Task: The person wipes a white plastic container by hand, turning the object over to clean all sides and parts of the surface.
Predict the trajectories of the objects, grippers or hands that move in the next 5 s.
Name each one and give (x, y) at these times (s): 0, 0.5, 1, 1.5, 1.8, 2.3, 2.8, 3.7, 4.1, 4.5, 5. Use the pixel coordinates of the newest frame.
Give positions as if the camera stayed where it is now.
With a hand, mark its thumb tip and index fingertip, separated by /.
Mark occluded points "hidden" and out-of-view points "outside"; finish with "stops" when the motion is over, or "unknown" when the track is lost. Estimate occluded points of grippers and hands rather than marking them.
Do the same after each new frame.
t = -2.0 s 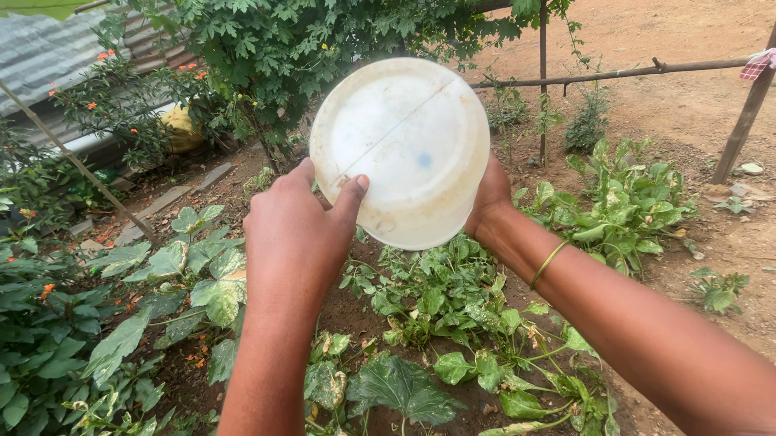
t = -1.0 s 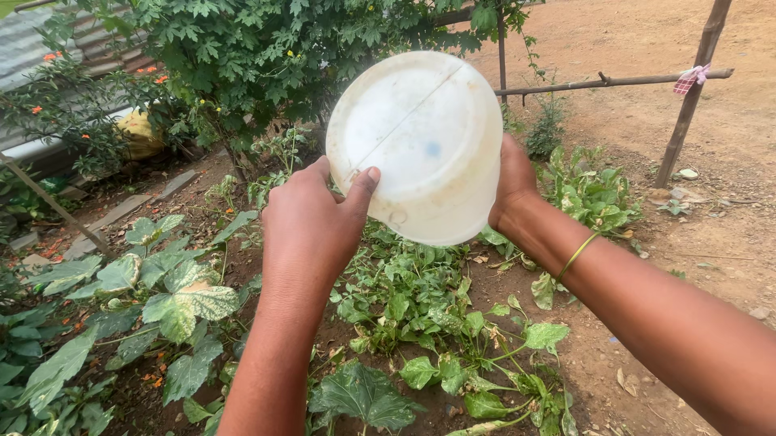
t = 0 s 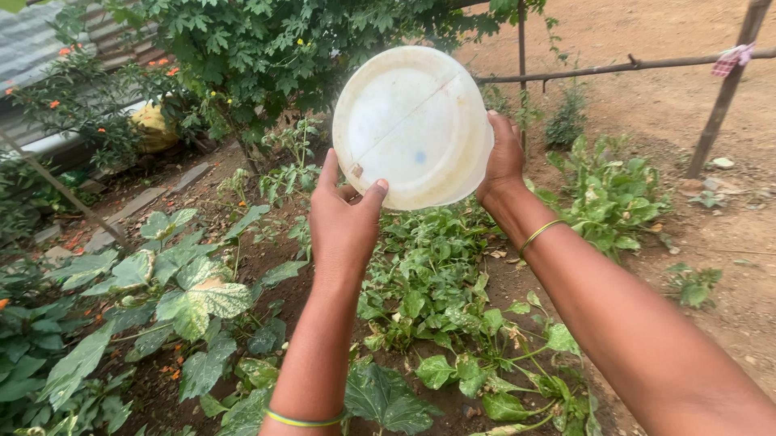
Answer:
white plastic container: (412, 127) (410, 121) (395, 132) (358, 142) (328, 147) (302, 148) (343, 129) (437, 114) (410, 124) (374, 144) (338, 157)
left hand: (382, 187)/(325, 150) (386, 175)/(333, 142) (368, 169)/(326, 151) (331, 161)/(299, 144) (299, 167)/(260, 149) (282, 169)/(198, 147) (318, 155)/(256, 127) (424, 140)/(359, 120) (395, 146)/(337, 124) (349, 158)/(310, 134) (304, 173)/(276, 139)
right hand: (493, 111)/(484, 113) (479, 115)/(455, 109) (457, 131)/(432, 124) (422, 142)/(398, 135) (397, 148)/(372, 142) (368, 155)/(343, 145) (414, 127)/(385, 117) (512, 102)/(478, 100) (483, 116)/(450, 113) (445, 133)/(413, 129) (404, 139)/(372, 133)

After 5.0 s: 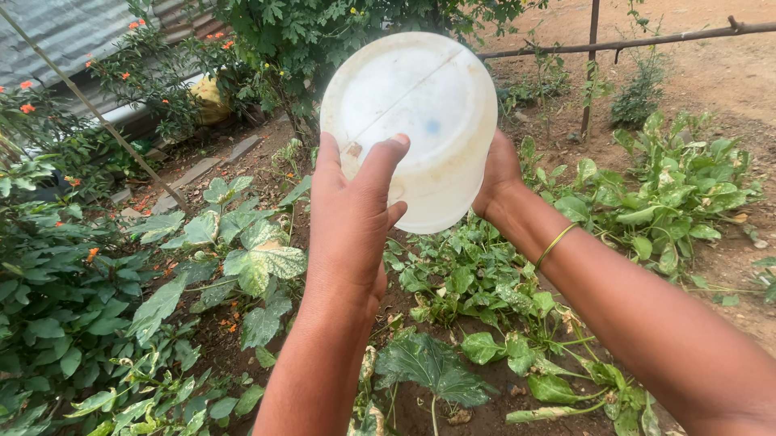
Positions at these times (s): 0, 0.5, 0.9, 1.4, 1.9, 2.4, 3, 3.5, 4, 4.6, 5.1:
white plastic container: (411, 130) (438, 115) (476, 108) (506, 115) (502, 102) (453, 131) (433, 132) (465, 112) (493, 108) (484, 131) (442, 146)
left hand: (399, 139)/(360, 108) (441, 122)/(378, 97) (477, 115)/(422, 91) (507, 120)/(443, 103) (477, 131)/(453, 113) (402, 156)/(379, 154) (385, 151)/(382, 140) (432, 142)/(407, 130) (477, 139)/(445, 127) (461, 151)/(434, 145) (414, 164)/(397, 161)
right hand: (473, 115)/(438, 108) (510, 103)/(469, 101) (554, 96)/(509, 98) (582, 99)/(542, 103) (589, 92)/(556, 91) (523, 117)/(489, 108) (488, 120)/(453, 111) (535, 93)/(495, 82) (564, 89)/(525, 83) (559, 116)/(527, 120) (508, 127)/(468, 129)

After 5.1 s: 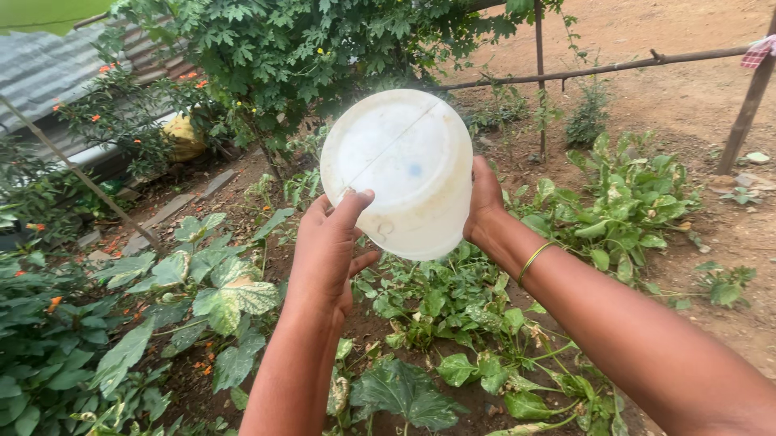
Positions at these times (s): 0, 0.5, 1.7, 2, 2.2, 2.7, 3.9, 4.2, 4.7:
white plastic container: (399, 173) (358, 178) (479, 135) (512, 134) (527, 125) (514, 141) (440, 134) (438, 134) (413, 141)
left hand: (366, 194)/(355, 190) (301, 195)/(309, 187) (430, 161)/(422, 158) (465, 162)/(455, 164) (479, 157)/(464, 164) (470, 162)/(457, 171) (398, 170)/(375, 159) (391, 174)/(357, 159) (364, 172)/(332, 158)
right hand: (462, 152)/(426, 155) (419, 150)/(379, 150) (556, 111)/(522, 118) (596, 101)/(565, 110) (613, 96)/(584, 106) (596, 109)/(573, 119) (514, 121)/(482, 114) (504, 125)/(473, 113) (474, 126)/(441, 119)

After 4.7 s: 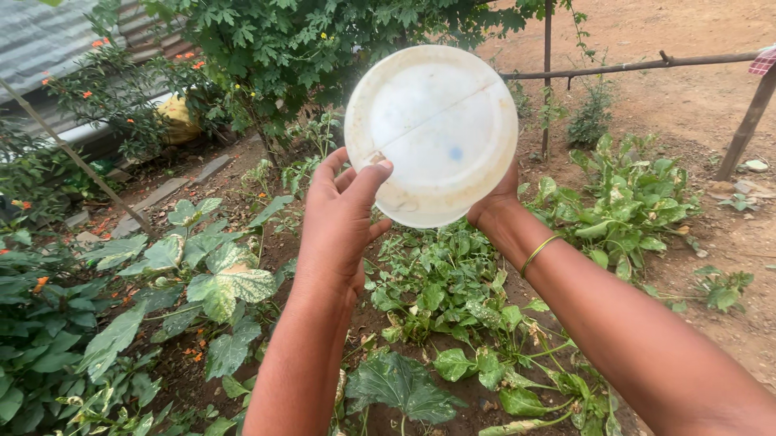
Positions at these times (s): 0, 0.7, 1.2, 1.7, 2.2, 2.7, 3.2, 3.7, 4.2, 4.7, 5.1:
white plastic container: (430, 136) (450, 129) (457, 128) (424, 130) (399, 147) (382, 159) (394, 157) (411, 149) (434, 131) (429, 146) (412, 144)
left hand: (384, 165)/(347, 149) (408, 163)/(371, 145) (417, 163)/(382, 150) (387, 160)/(336, 146) (351, 184)/(312, 166) (332, 187)/(298, 178) (357, 182)/(322, 169) (377, 172)/(362, 164) (406, 166)/(398, 151) (400, 170)/(394, 157) (381, 169)/(379, 152)
right hand: (492, 124)/(457, 114) (520, 115)/(482, 103) (541, 120)/(514, 122) (506, 126)/(470, 121) (471, 134)/(440, 121) (444, 145)/(410, 134) (452, 140)/(410, 131) (472, 124)/(428, 116) (503, 109)/(466, 100) (495, 128)/(460, 122) (479, 124)/(443, 116)

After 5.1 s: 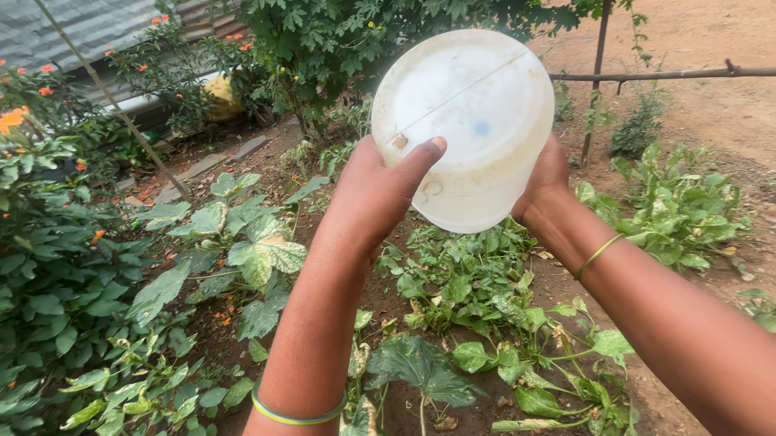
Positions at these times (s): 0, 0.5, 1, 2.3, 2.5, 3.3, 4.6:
white plastic container: (463, 128) (425, 138) (440, 133) (489, 133) (493, 129) (413, 144) (484, 110)
left hand: (439, 145)/(434, 132) (399, 160)/(395, 147) (416, 154)/(414, 138) (471, 166)/(435, 148) (472, 165)/(436, 143) (377, 160)/(369, 157) (452, 146)/(404, 118)
right hand: (528, 115)/(492, 106) (488, 127)/(453, 117) (499, 120)/(459, 110) (565, 120)/(535, 115) (568, 119)/(533, 112) (505, 131)/(492, 143) (566, 109)/(524, 91)

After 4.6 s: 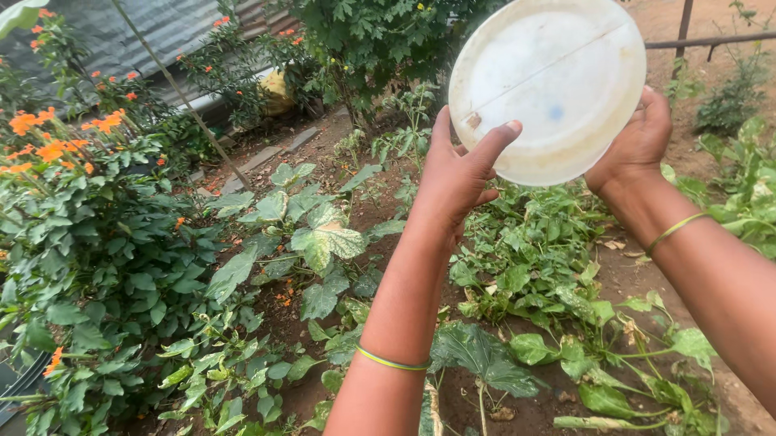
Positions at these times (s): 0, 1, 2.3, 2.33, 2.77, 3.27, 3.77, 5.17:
white plastic container: (547, 90) (431, 121) (184, 148) (183, 148) (136, 171) (146, 208) (208, 203) (372, 150)
left hand: (514, 129)/(460, 103) (376, 143)/(365, 148) (45, 163)/(52, 138) (41, 164)/(47, 139) outside outside outside/(21, 151) (299, 100)/(299, 93)
right hand: (642, 83)/(592, 66) (542, 107)/(508, 112) (326, 104)/(305, 120) (323, 107)/(302, 121) (280, 125)/(255, 133) (268, 160)/(248, 168) (313, 146)/(230, 164) (442, 114)/(377, 123)

